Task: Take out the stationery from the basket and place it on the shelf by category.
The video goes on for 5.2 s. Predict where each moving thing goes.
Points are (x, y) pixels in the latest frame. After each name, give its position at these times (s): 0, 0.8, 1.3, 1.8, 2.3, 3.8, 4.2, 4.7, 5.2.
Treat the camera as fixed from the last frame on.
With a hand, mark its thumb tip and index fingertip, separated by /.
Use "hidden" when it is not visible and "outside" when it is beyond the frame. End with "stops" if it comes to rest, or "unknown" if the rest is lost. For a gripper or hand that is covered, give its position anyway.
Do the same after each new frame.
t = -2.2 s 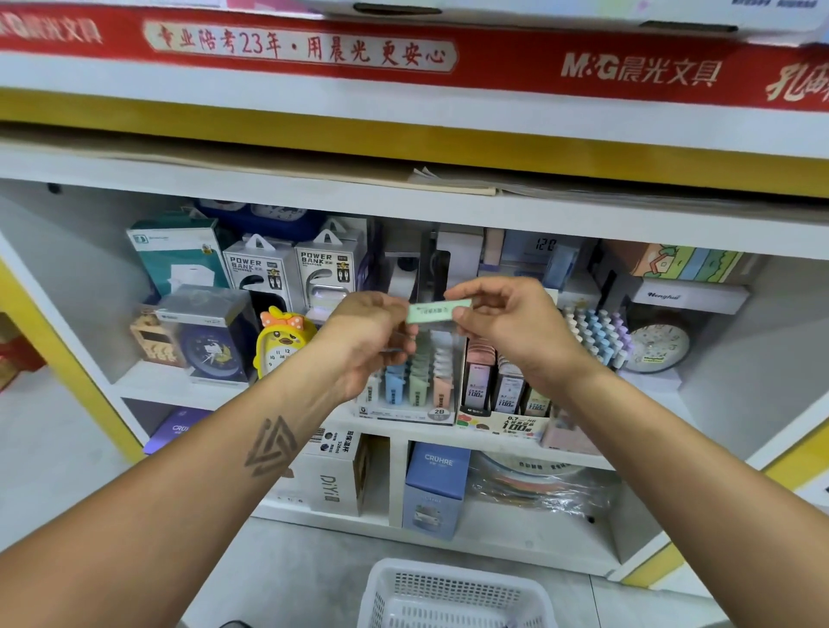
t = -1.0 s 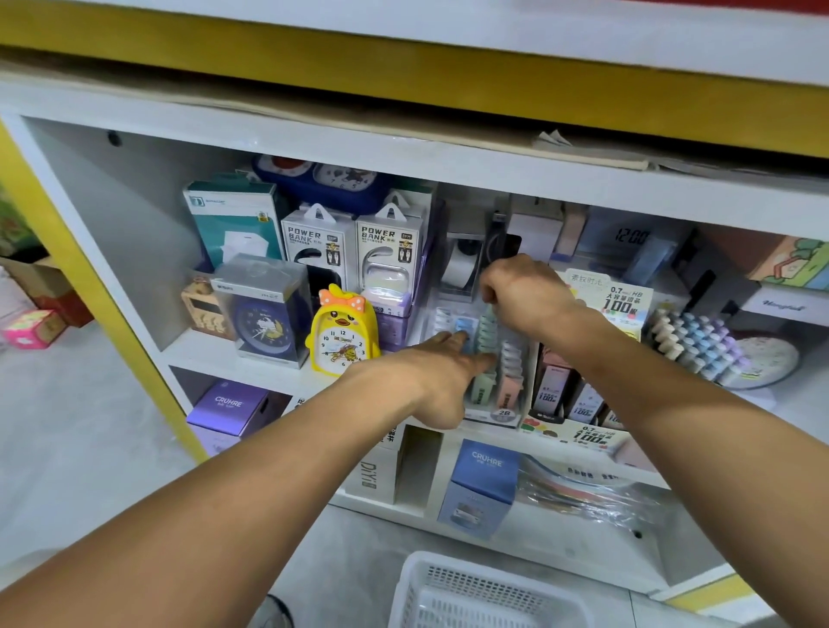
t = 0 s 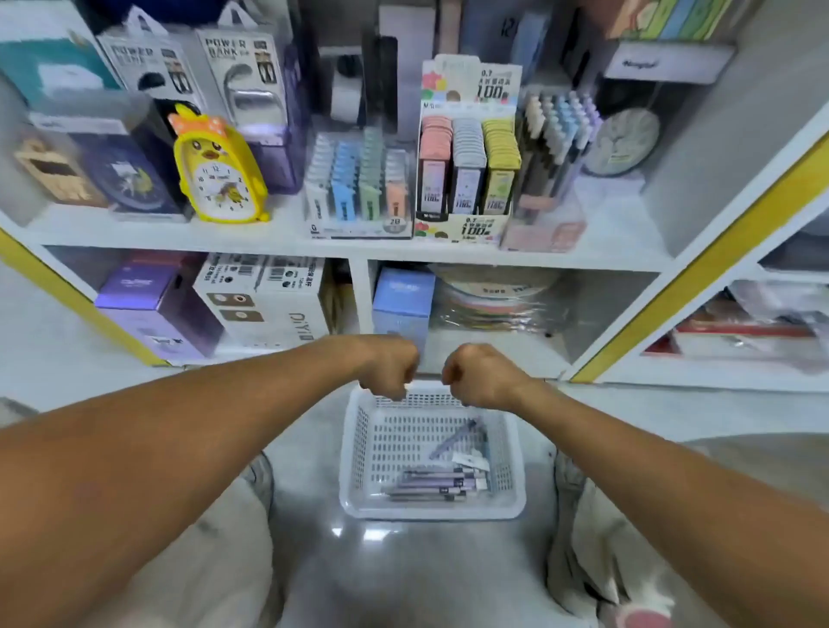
bunch of pastel pens: (434, 484) (449, 480) (451, 471) (436, 458) (421, 439) (416, 447) (410, 447) (420, 388) (404, 268)
blue pen: hidden hidden hidden (463, 432) (458, 440) hidden hidden (500, 385) (560, 270)
white eraser: (471, 461) (471, 461) (471, 461) (471, 461) (471, 461) (427, 449) (423, 447) (451, 401) (458, 277)
white eraser: hidden hidden hidden hidden hidden hidden hidden (447, 378) (448, 240)
left hand: (396, 388)/(395, 384) (425, 482)/(441, 446) (443, 474)/(442, 447) (421, 469)/(425, 454) (418, 459)/(418, 452) (425, 473)/(425, 467) (424, 471)/(420, 466) (452, 402)/(450, 393) (448, 280)/(440, 256)
right hand: (460, 383)/(444, 381) (475, 460)/(480, 436) (464, 458)/(469, 455) (467, 452)/(469, 445) (449, 456)/(457, 456) (459, 484)/(466, 471) (466, 509)/(468, 491) (463, 384)/(467, 377) (505, 213)/(510, 236)

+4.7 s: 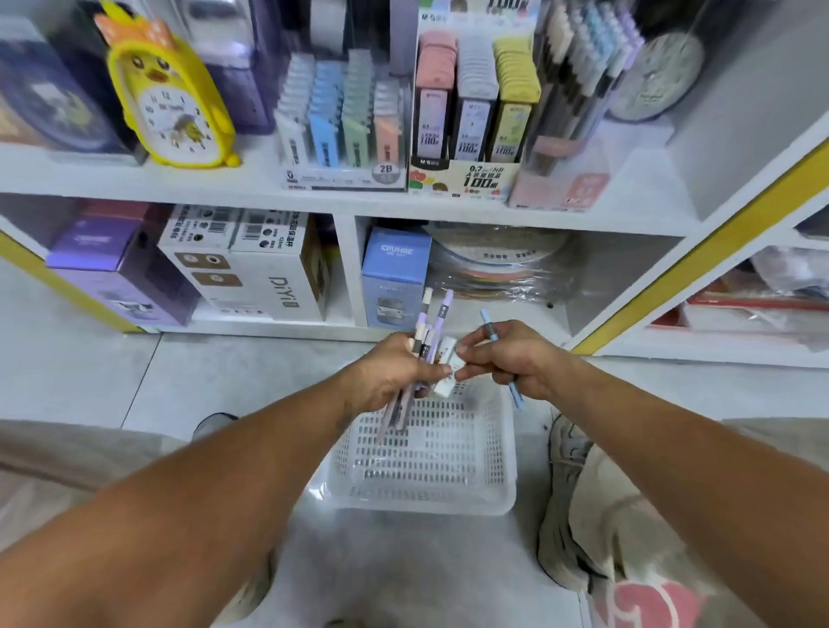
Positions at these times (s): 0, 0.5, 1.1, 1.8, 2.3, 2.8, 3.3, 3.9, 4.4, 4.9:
bunch of pastel pens: (414, 363) (393, 223) (456, 129) (460, 130) (452, 114) (297, 24) (172, 16) (168, 40) (201, 60) (223, 66)
blue pen: (501, 359) (587, 229) (619, 78) (612, 83) (605, 92) hidden hidden hidden hidden hidden
white eraser: (448, 377) (458, 235) (530, 134) (530, 131) (528, 114) (449, 6) (347, 1) (303, 0) (370, 10) hidden
white eraser: (444, 351) (452, 189) (511, 100) (515, 97) (511, 75) outside outside outside (245, 16) (268, 30)
left hand: (449, 376)/(446, 367) (451, 239)/(442, 210) (525, 139)/(491, 119) (530, 135)/(497, 113) (526, 117)/(494, 95) (361, 14)/(365, 14) (239, 13)/(250, 16) (239, 35)/(241, 30) (271, 51)/(273, 50) (289, 62)/(295, 65)
right hand: (461, 357)/(466, 349) (524, 155)/(529, 184) (643, 36)/outside (645, 58)/(659, 29) (617, 13)/(605, 21) outside (396, 16)/outside outside outside (391, 57)/(372, 58)

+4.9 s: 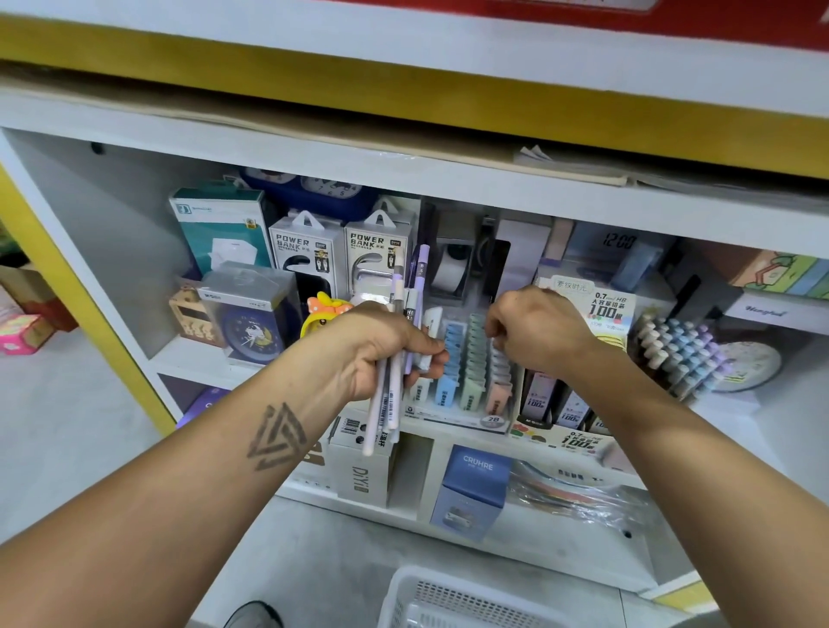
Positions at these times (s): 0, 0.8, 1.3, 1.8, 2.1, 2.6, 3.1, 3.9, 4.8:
bunch of pastel pens: (392, 352) (414, 343) (420, 341) (414, 352) (410, 360) (411, 359) (430, 354) (425, 349) (384, 359)
white eraser: (430, 333) (481, 324) (489, 300) (506, 323) hidden hidden hidden hidden hidden
white eraser: hidden hidden hidden hidden (438, 318) (445, 321) (507, 296) (495, 319) (500, 301)
left hand: (441, 355)/(445, 357) (463, 347)/(462, 343) (465, 338)/(461, 333) (458, 347)/(457, 344) (459, 348)/(459, 348) (467, 347)/(462, 336) (481, 333)/(485, 337) (465, 332)/(464, 322) (424, 333)/(426, 330)
right hand: (507, 334)/(491, 333) (497, 306)/(493, 293) (500, 303)/(499, 298) (516, 308)/(508, 309) (502, 327)/(488, 324) (479, 317)/(466, 318) (508, 283)/(501, 280) (504, 349)/(490, 301) (521, 275)/(513, 270)

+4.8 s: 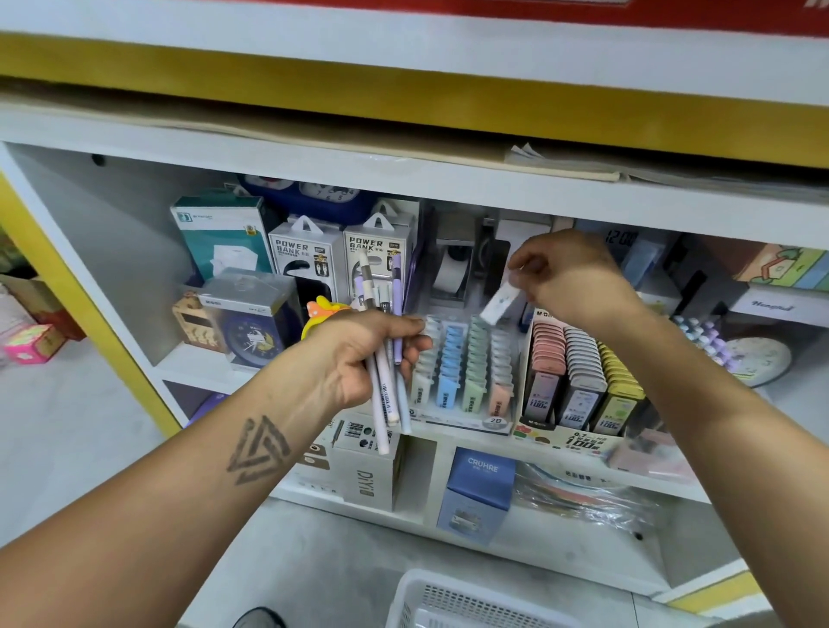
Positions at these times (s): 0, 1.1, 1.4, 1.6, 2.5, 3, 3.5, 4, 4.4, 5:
bunch of pastel pens: (383, 363) (383, 370) (381, 374) (383, 379) (520, 431) (631, 445) (613, 399) (624, 414) (645, 409) (689, 429)
purple pen: hidden (402, 316) (403, 322) (408, 326) (567, 364) (728, 397) (763, 392) (740, 406) (730, 413) hidden
left hand: (423, 335)/(425, 332) (426, 349)/(427, 348) (427, 355)/(429, 354) (431, 358)/(432, 359) (602, 403)/(593, 411) (679, 420)/(690, 418) (661, 376)/(675, 382) (670, 392)/(679, 395) (697, 390)/(703, 391) (764, 431)/(773, 427)
right hand: (520, 275)/(512, 270) (509, 322)/(495, 324) (512, 323)/(494, 322) (510, 325)/(492, 320) (614, 317)/(611, 312) (812, 332)/(799, 331) outside (756, 380)/(771, 382) (752, 388)/(746, 389) (764, 368)/(743, 359)

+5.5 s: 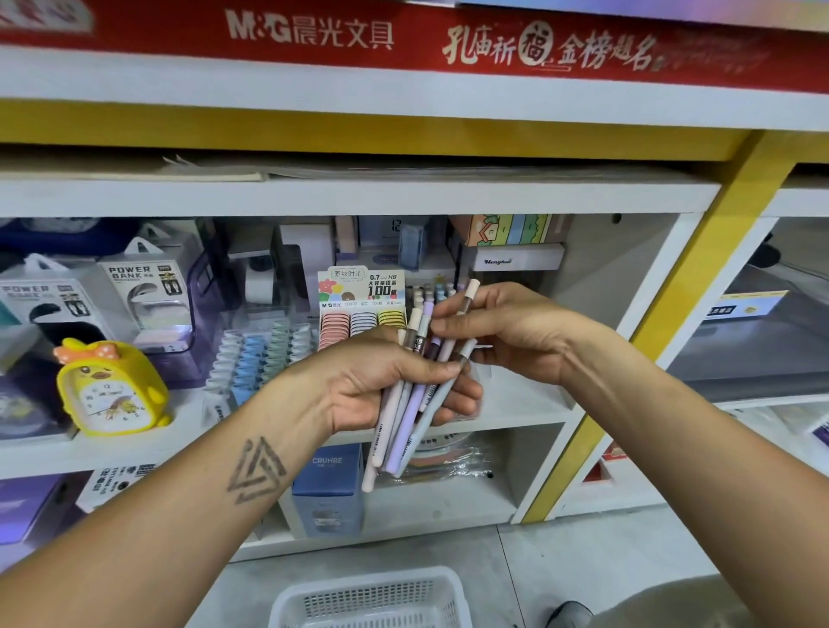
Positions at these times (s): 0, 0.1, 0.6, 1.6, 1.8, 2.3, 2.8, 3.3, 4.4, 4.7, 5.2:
bunch of pastel pens: (408, 392) (408, 393) (339, 390) (395, 424) (378, 424) (356, 398) (364, 399) (369, 405) (330, 401) (347, 404) (374, 407)
purple pen: hidden hidden hidden (415, 402) (457, 330) (482, 352) (478, 364) hidden hidden hidden hidden
pale pink pen: hidden hidden hidden (441, 398) (436, 386) (387, 362) (402, 349) (418, 354) (421, 357) hidden hidden
pale blue-gray pen: (434, 407) (434, 406) (355, 401) (415, 443) (397, 440) (375, 406) (383, 405) (394, 412) (358, 396) (381, 409) (480, 320)
left hand: (463, 380)/(474, 381) (463, 379)/(475, 381) (391, 372)/(401, 377) (450, 419)/(464, 426) (429, 416)/(441, 424) (402, 381)/(411, 384) (408, 383)/(418, 386) (419, 391)/(433, 394) (381, 370)/(390, 363) (403, 361)/(419, 367) (392, 369)/(397, 362)
right hand: (437, 334)/(430, 318) (441, 333)/(431, 311) (502, 278)/(501, 274) (437, 331)/(434, 324) (496, 266)/(492, 271) (499, 296)/(496, 293) (478, 330)/(481, 330) (464, 310)/(471, 318) (418, 334)/(427, 333) (398, 327)/(399, 330) (488, 288)/(484, 281)

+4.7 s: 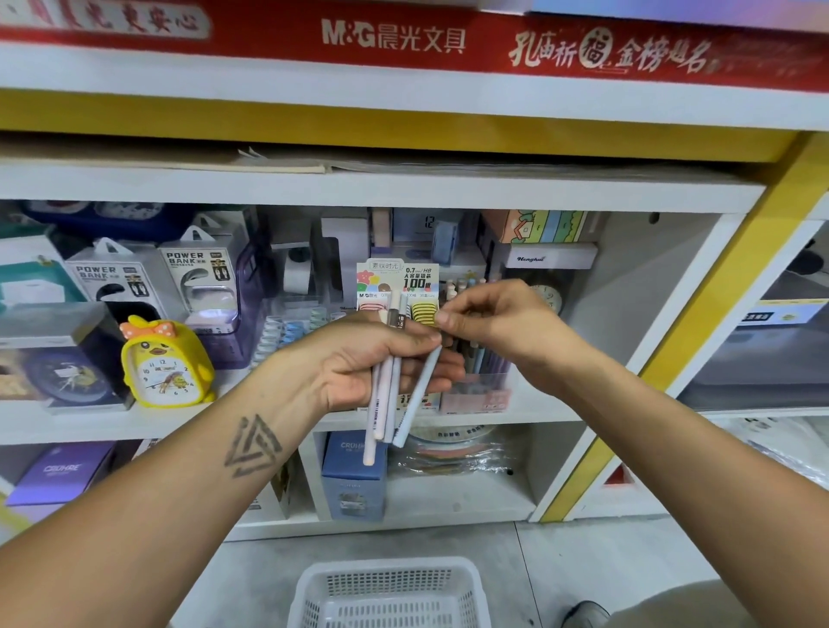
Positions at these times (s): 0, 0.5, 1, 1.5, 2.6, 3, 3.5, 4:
bunch of pastel pens: (387, 386) (410, 391) (421, 385) (418, 385) (393, 379) (409, 388) (427, 397) (389, 402)
pale blue-gray pen: (418, 392) (514, 312) (499, 344) (490, 356) hidden hidden hidden hidden
pale pink pen: hidden (416, 374) (439, 374) (439, 376) (458, 348) hidden hidden hidden
pale pink pen: hidden hidden (407, 393) (404, 394) (384, 391) (398, 400) (414, 405) (462, 304)
left hand: (441, 348)/(456, 354) (429, 356)/(434, 350) (438, 362)/(456, 349) (442, 362)/(456, 350) (403, 356)/(417, 343) (431, 362)/(442, 353) (451, 378)/(470, 366) (410, 385)/(418, 377)
right hand: (437, 316)/(437, 320) (524, 282)/(520, 276) (503, 313)/(513, 314) (493, 334)/(500, 333) (456, 332)/(468, 327) (455, 317)/(456, 318) (439, 323)/(438, 319) (510, 254)/(509, 255)

